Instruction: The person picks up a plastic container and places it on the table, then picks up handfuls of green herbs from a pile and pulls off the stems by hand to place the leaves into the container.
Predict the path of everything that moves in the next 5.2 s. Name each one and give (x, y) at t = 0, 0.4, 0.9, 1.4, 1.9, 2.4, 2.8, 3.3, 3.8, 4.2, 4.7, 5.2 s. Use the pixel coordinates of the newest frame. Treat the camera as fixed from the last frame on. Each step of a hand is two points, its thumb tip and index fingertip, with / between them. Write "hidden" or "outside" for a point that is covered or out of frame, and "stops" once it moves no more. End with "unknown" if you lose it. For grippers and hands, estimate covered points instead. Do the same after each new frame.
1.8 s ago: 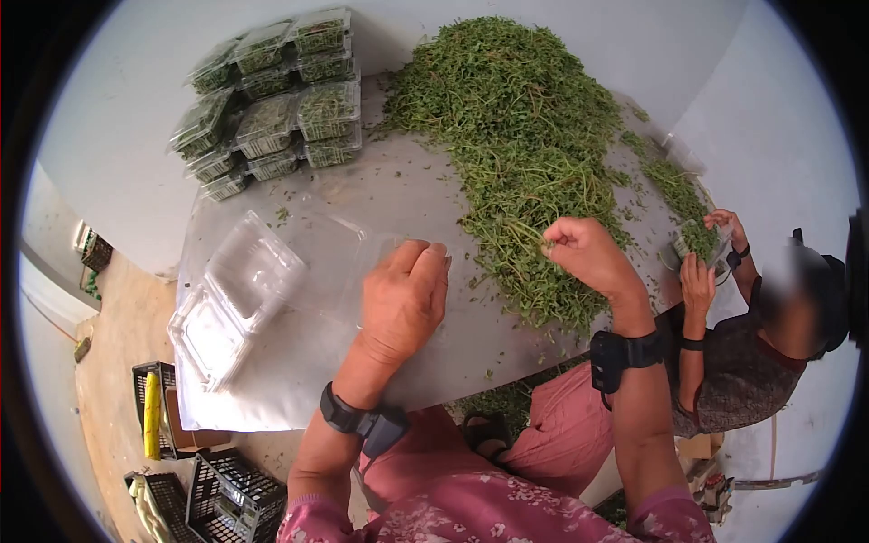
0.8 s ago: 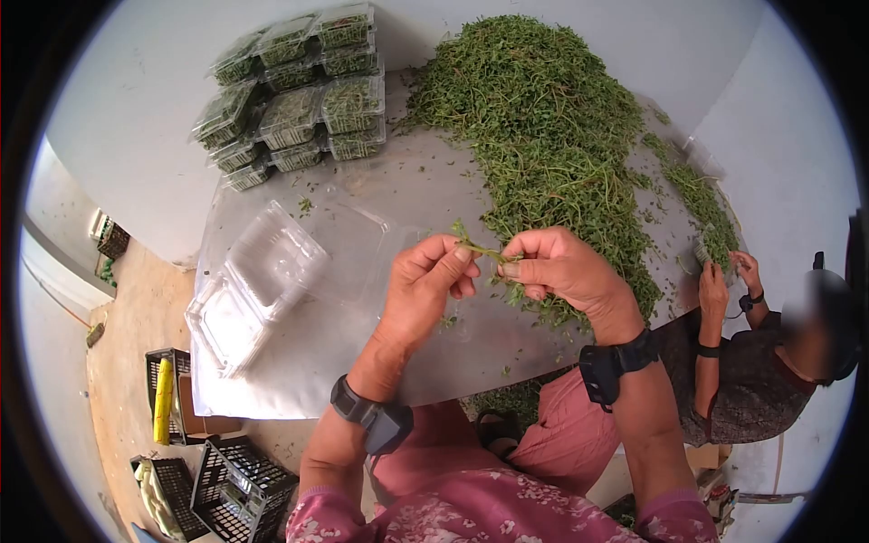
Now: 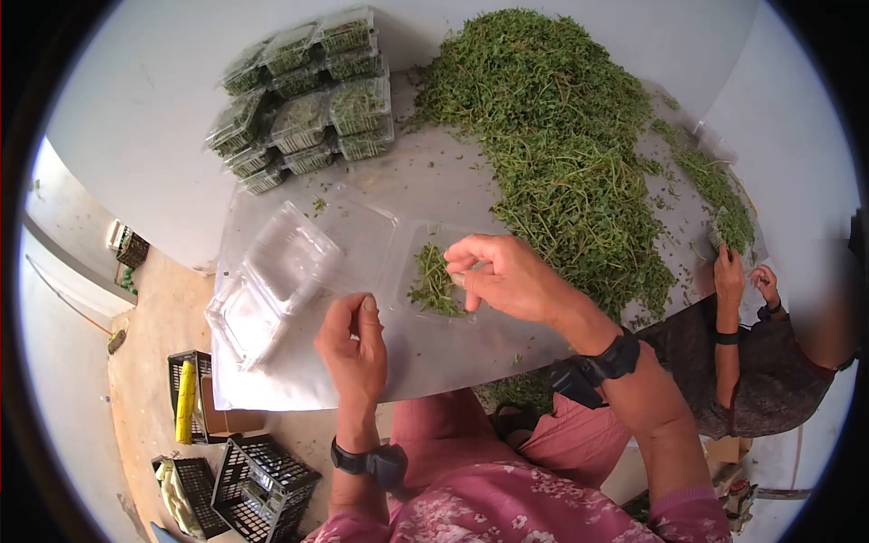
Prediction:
clear plastic clamshell container: (399, 267) (415, 255) (434, 270) (451, 274) (446, 278) (451, 274) (432, 279) (373, 281) (378, 301) (371, 307) stops
green herb sprig: hidden hidden hidden hidden hidden hidden hidden hidden (575, 190) (558, 190) (524, 215) (489, 245)
left hand: (369, 301)/(369, 301) (367, 289)/(365, 289) (373, 273)/(375, 282) (414, 283)/(413, 291) (411, 301)/(408, 302) (421, 294)/(423, 296) (403, 314)/(392, 302) (366, 330)/(351, 322) (377, 340)/(363, 332) (380, 341)/(366, 331) (366, 372)/(349, 364) (503, 308)/(486, 279)
right hand: (461, 276)/(453, 264) (440, 293)/(444, 293) (453, 312)/(459, 318) (480, 313)/(492, 317) (477, 311)/(479, 315) (488, 315)/(487, 321) (472, 301)/(473, 306) (600, 191)/(606, 203) (579, 183)/(584, 195) (568, 178)/(560, 185) (534, 196)/(529, 206) (504, 228)/(493, 241)

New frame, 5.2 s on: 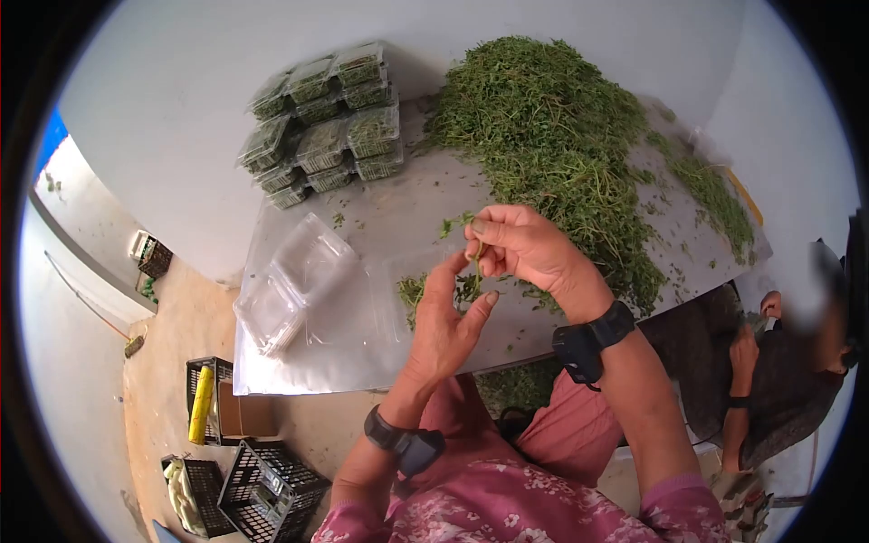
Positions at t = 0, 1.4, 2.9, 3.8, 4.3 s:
green herb sprig: (468, 238) (422, 324) (471, 254) (456, 286) (447, 305)
left hand: (484, 292)/(470, 268) (404, 260)/(422, 260) (466, 287)/(481, 293) (451, 284)/(469, 287) (445, 311)/(454, 326)
right hand: (478, 223)/(473, 235) (440, 338)/(439, 329) (472, 246)/(474, 249) (456, 287)/(455, 281) (498, 250)/(490, 242)

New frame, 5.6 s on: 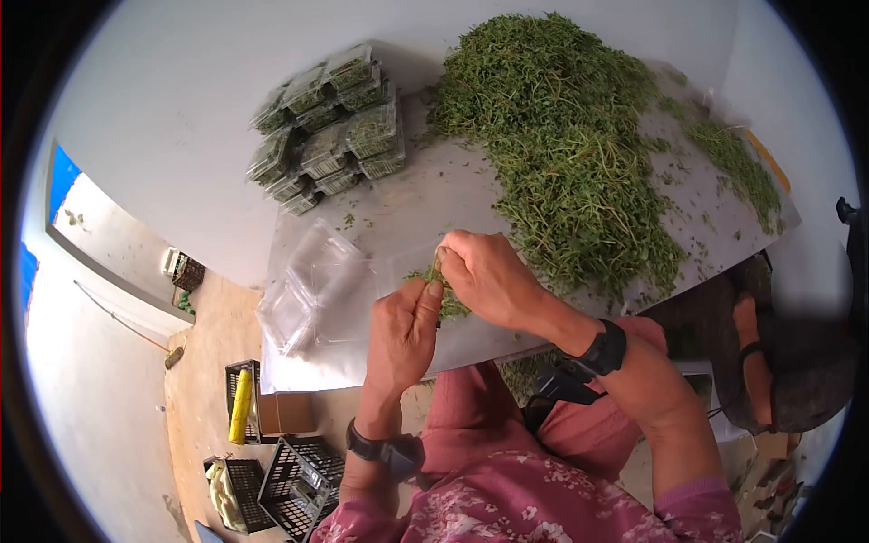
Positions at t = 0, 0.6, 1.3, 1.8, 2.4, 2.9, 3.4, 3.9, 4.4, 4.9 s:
green herb sprig: hidden hidden hidden (583, 234) (568, 224) (527, 204) (420, 282) (417, 283) hidden hidden
left hand: (438, 285)/(430, 314) (438, 284)/(422, 288) (446, 296)/(442, 293) (443, 293)/(444, 292) (433, 284)/(429, 279) (461, 307)/(458, 303) (440, 346)/(435, 339) (439, 325)/(421, 300) (450, 318)/(437, 303) (447, 321)/(435, 303)
right hand: (453, 247)/(455, 251) (503, 184)/(494, 199) (518, 249)/(519, 252) (590, 243)/(587, 231) (571, 226)/(561, 210) (530, 198)/(527, 198) (434, 277)/(428, 262) (478, 215)/(472, 209) (528, 190)/(525, 189) (511, 284)/(506, 286)

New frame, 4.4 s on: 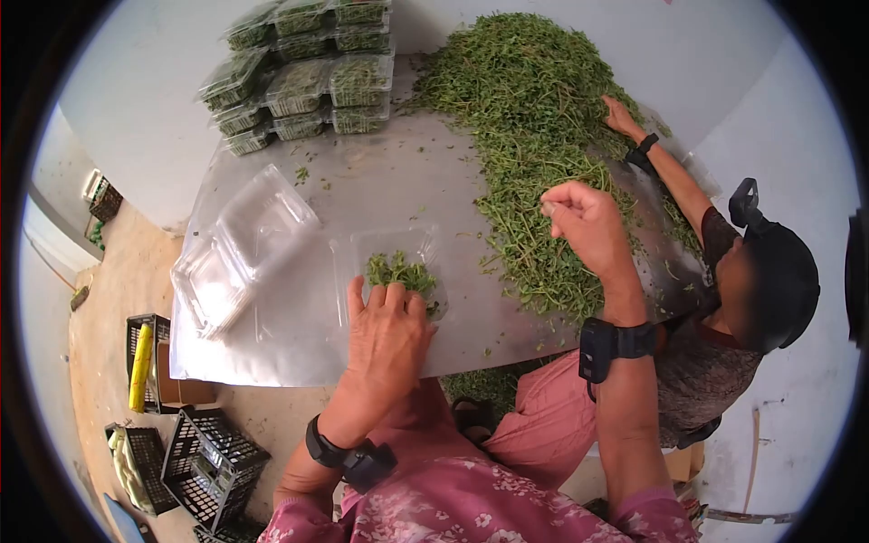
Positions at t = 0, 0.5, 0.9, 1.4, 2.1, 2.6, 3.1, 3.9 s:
green herb sprig: hidden hidden hidden (559, 305) (526, 265) (409, 271) hidden hidden
left hand: (426, 326)/(414, 307) (421, 328)/(412, 306) (417, 329)/(410, 299) (424, 333)/(416, 296) (412, 332)/(407, 301) (393, 378)/(384, 370) (352, 327)/(346, 313) (353, 315)/(342, 299)
right hand: (550, 206)/(545, 203) (525, 308)/(517, 308) (534, 415)/(515, 404) (568, 310)/(574, 302) (534, 266)/(541, 265) (433, 269)/(437, 260) (417, 297)/(399, 295) (532, 232)/(531, 220)

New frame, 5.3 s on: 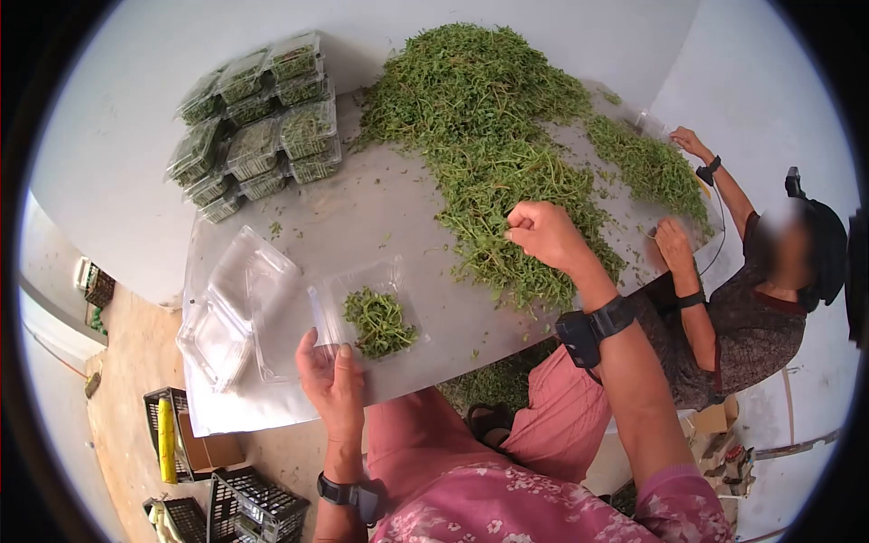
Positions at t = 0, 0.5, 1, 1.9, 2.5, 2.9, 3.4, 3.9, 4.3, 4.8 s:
small bunch of green herbs: (504, 233) (480, 249) (494, 213) (363, 304) (362, 307) hidden hidden hidden hidden hidden
handful of green herbs: hidden hidden hidden hidden hidden hidden (546, 236) (553, 218) (542, 213) (497, 224)
right hand: (509, 230)/(514, 227) (494, 261)/(490, 251) (501, 223)/(509, 222) (372, 297)/(382, 301) (386, 334)/(382, 339) (436, 270)/(434, 268) (556, 230)/(574, 236) (554, 213)/(559, 216) (544, 214)/(547, 209) (504, 227)/(509, 222)

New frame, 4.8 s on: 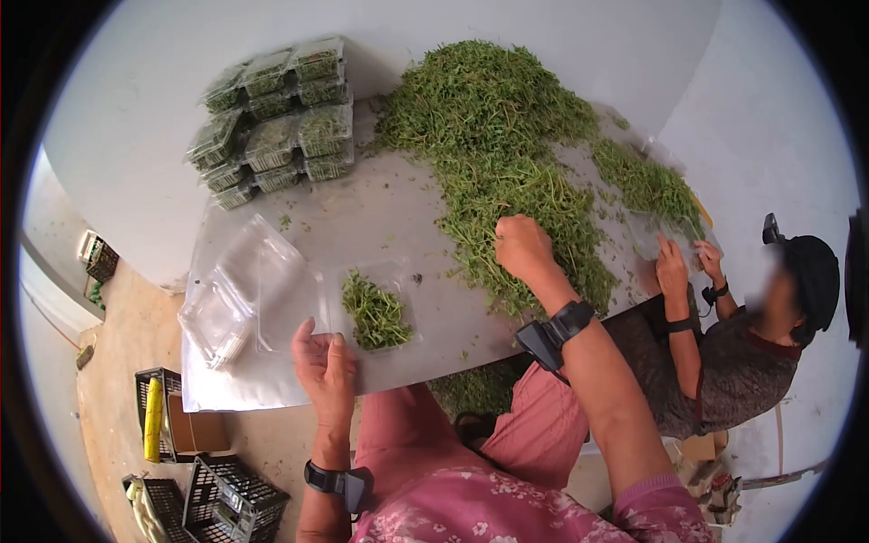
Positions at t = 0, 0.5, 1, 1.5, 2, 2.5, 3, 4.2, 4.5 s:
handful of green herbs: (496, 235) (501, 226) (465, 252) (453, 249) (461, 246) (451, 253) (379, 295) (367, 304) (367, 303)
right hand: (502, 238)/(507, 234) (503, 211)/(502, 216) (473, 252)/(474, 248) (462, 254)/(463, 252) (467, 250)/(475, 251) (453, 248)/(461, 251) (396, 292)/(401, 285) (388, 326)/(373, 314) (388, 317)/(373, 318)

